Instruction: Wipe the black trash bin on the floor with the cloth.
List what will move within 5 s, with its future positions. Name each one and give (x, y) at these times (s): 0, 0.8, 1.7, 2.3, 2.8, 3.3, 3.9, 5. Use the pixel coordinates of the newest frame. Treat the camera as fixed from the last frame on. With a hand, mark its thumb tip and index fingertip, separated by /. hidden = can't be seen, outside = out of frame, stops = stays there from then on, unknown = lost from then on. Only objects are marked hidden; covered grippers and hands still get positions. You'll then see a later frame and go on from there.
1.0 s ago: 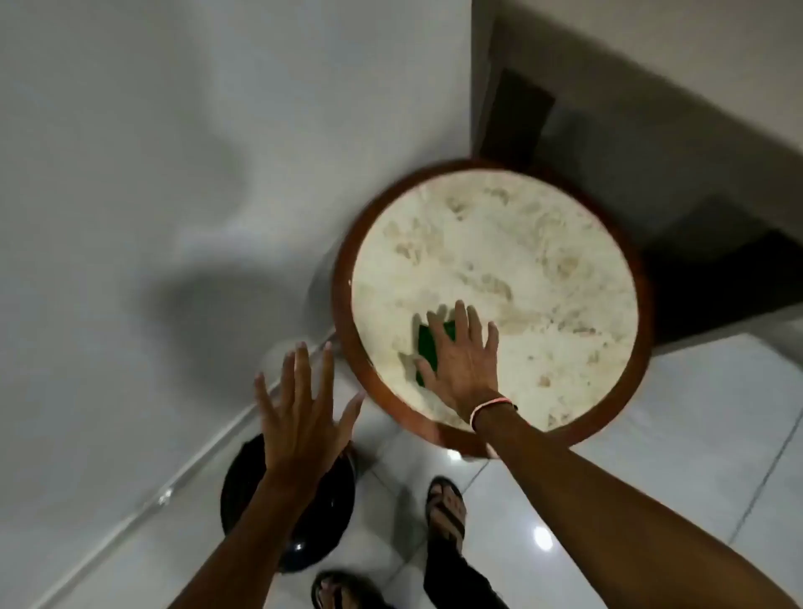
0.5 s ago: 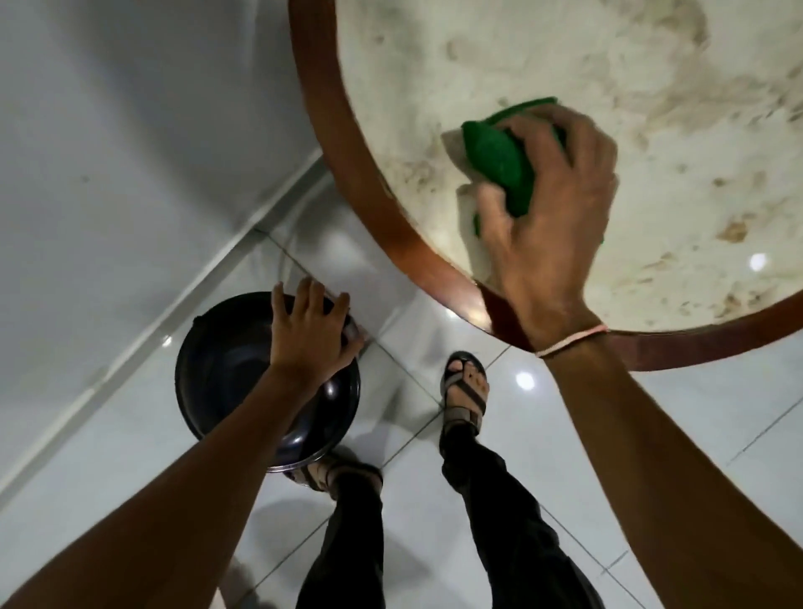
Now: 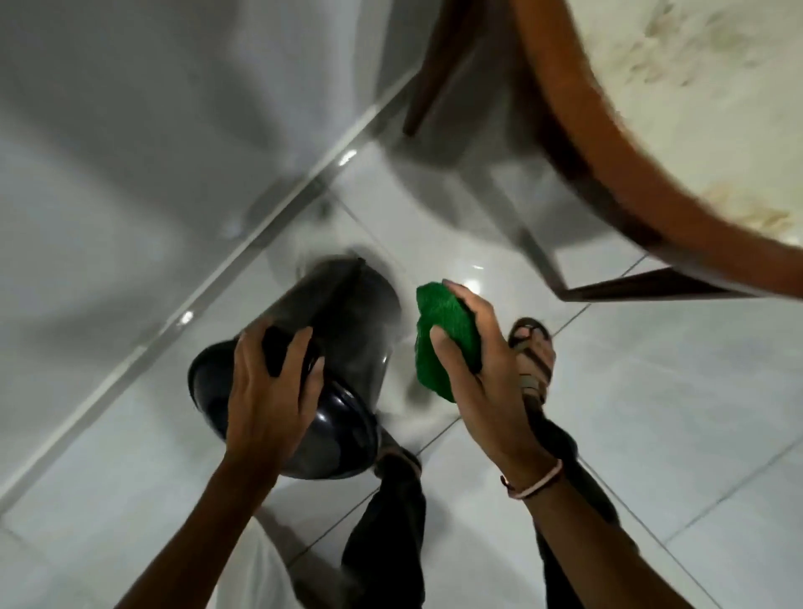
green cloth: (445, 339) (284, 362) (273, 355) (280, 346) (304, 326) (338, 323) (314, 301) (381, 350)
black trash bin: (305, 370) (268, 376) (268, 371) (257, 369) (264, 367) (270, 365) (282, 410) (313, 437)
left hand: (315, 357)/(300, 336) (240, 374)/(223, 332) (220, 357)/(196, 318) (156, 364)/(140, 328) unknown
right hand: (435, 331)/(440, 289) (258, 377)/(246, 347) (252, 350)/(242, 333) (272, 341)/(265, 320) (293, 326)/(292, 299) (325, 317)/(331, 297) (300, 295)/(303, 278) (362, 342)/(362, 332)

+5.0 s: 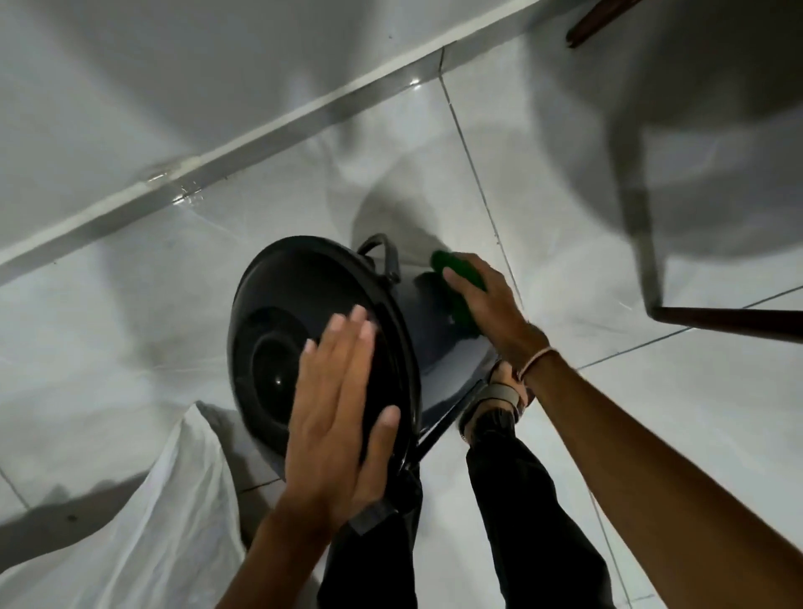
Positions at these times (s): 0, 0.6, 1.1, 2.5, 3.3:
green cloth: (457, 289) (390, 282) (397, 327) (466, 271) (588, 257)
black trash bin: (354, 364) (351, 360) (357, 343) (381, 361) (410, 322)
left hand: (388, 385)/(351, 314) (319, 356)/(296, 289) (328, 338)/(313, 277) (367, 333)/(364, 267) (509, 243)/(462, 216)
right hand: (441, 268)/(439, 258) (372, 270)/(368, 242) (382, 323)/(377, 274) (462, 269)/(458, 252) (609, 245)/(589, 229)

